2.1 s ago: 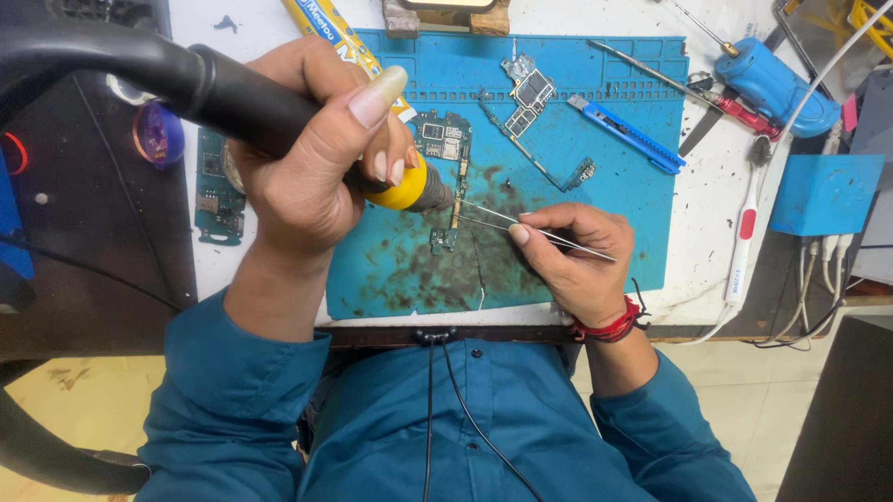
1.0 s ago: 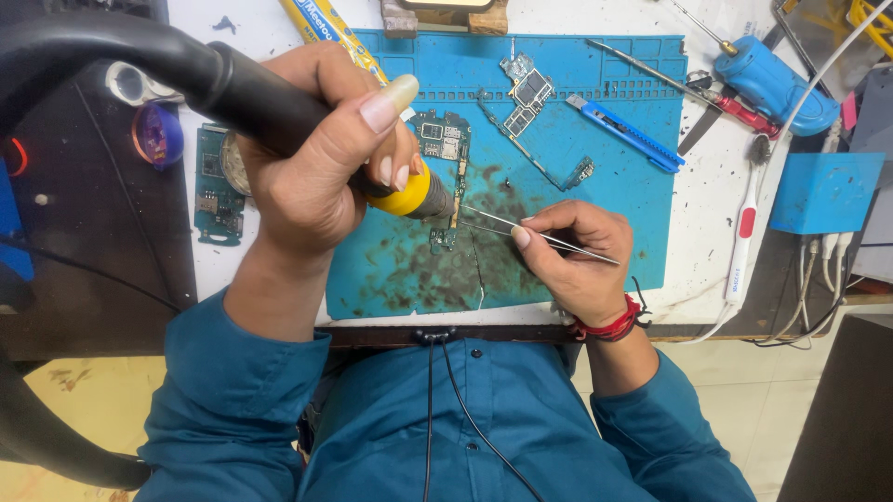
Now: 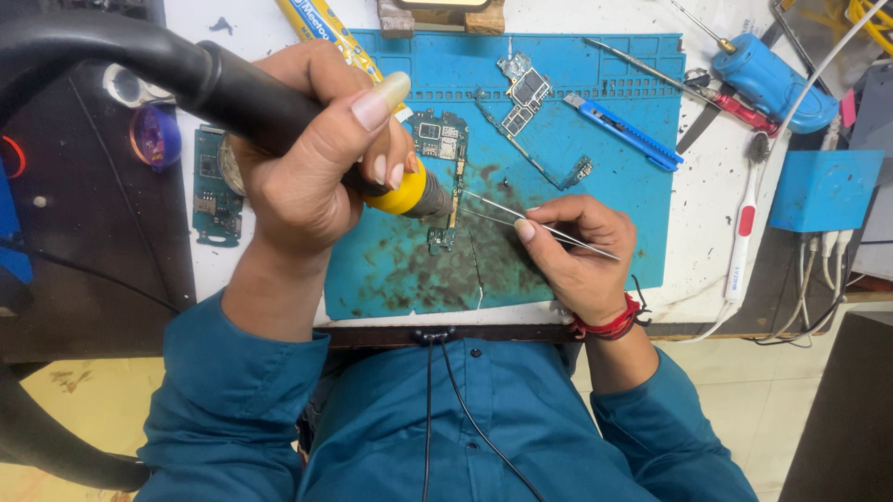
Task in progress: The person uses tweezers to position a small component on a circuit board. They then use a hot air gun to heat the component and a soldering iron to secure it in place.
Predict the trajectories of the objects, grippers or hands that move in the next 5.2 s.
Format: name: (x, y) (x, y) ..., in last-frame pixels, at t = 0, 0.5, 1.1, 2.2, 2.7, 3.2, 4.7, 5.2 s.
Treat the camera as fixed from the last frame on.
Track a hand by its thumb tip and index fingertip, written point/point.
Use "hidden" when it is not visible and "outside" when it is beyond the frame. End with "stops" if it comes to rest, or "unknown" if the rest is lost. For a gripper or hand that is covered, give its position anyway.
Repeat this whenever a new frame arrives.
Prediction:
black and yellow hot air gun: (287, 119) (283, 117) (253, 126) stops
left hand: (374, 100)/(367, 148) (365, 92)/(361, 137) (321, 76)/(336, 110) (316, 76)/(324, 114) stops
right hand: (524, 226)/(536, 218) (536, 220)/(543, 209) (534, 214)/(541, 199) (532, 213)/(539, 197) (532, 213)/(539, 198) (531, 217)/(539, 202) stops

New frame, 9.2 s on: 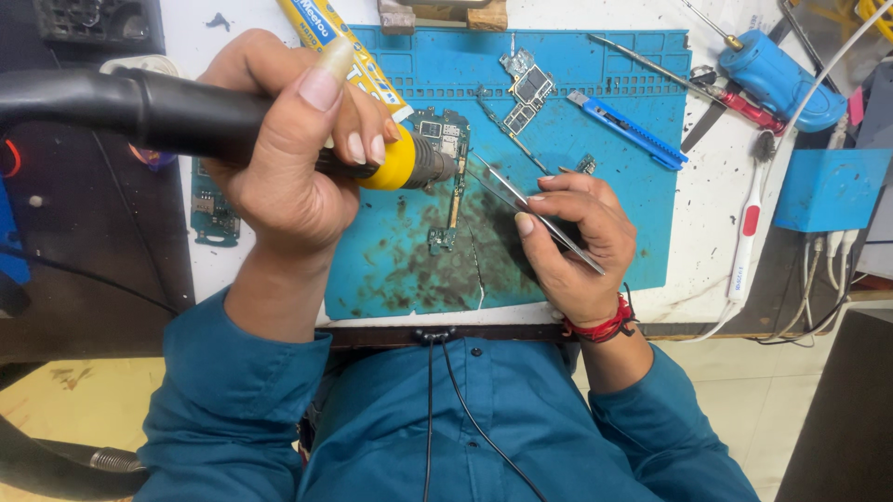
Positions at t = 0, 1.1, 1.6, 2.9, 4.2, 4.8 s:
black and yellow hot air gun: (247, 127) (277, 122) (276, 118) (276, 120) (281, 123) (291, 125)
metal tweezers: (537, 218) (541, 234) (537, 235) (535, 236) (541, 244) (533, 249)
left hand: (313, 73)/(325, 115) (368, 92)/(366, 135) (364, 90)/(362, 133) (370, 94)/(365, 140) (371, 97)/(366, 143) (385, 103)/(367, 159)
right hand: (524, 215)/(536, 204) (528, 228)/(538, 222) (521, 228)/(534, 222) (518, 230)/(532, 223) (526, 236)/(538, 232) (517, 242)/(528, 237)

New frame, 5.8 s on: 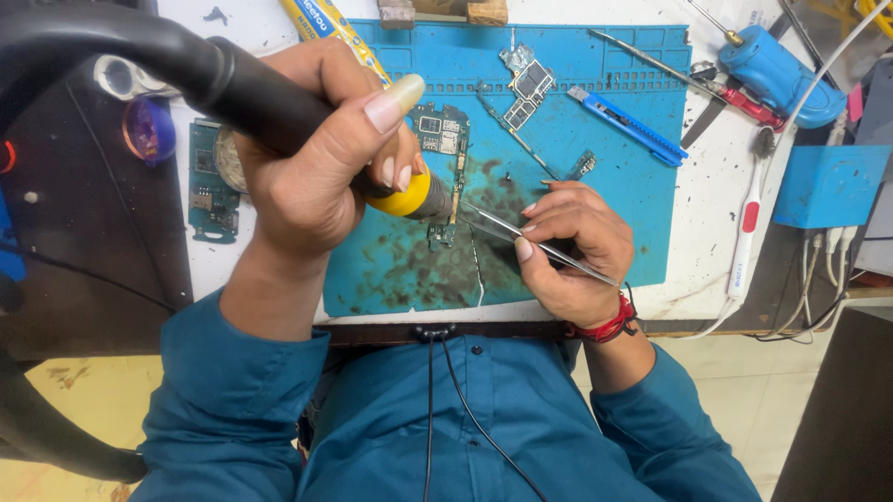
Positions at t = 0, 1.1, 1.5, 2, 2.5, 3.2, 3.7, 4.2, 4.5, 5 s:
metal tweezers: (540, 247) (538, 247) (538, 247) (541, 244) (538, 228) (538, 228) (538, 228) (539, 248) stops

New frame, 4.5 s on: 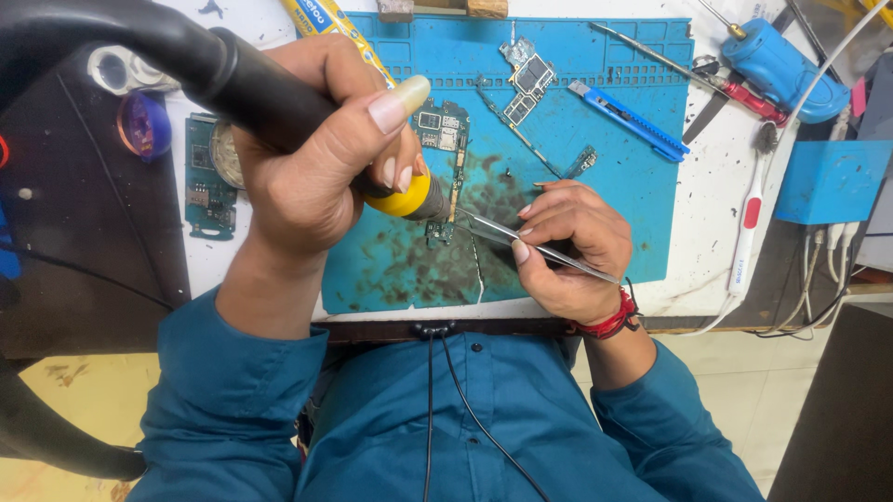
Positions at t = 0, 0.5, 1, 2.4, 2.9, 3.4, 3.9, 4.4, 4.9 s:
metal tweezers: (539, 248) (541, 249) (542, 241) (561, 225) (564, 222) (565, 217) (612, 172) (595, 177) (416, 241)
left hand: (390, 103)/(372, 150) (388, 101)/(371, 149) (388, 101)/(370, 149) outside outside/(58, 305) (0, 379)/(132, 319) outside/(20, 12) (72, 127)/(92, 112) (409, 341)/(412, 350)
right hand: (521, 240)/(532, 239) (523, 239)/(535, 237) (524, 231)/(535, 229) (552, 216)/(562, 213) (556, 213)/(566, 210) (557, 206)/(567, 200) (602, 184)/(620, 146) (584, 182)/(593, 149) (416, 294)/(422, 237)

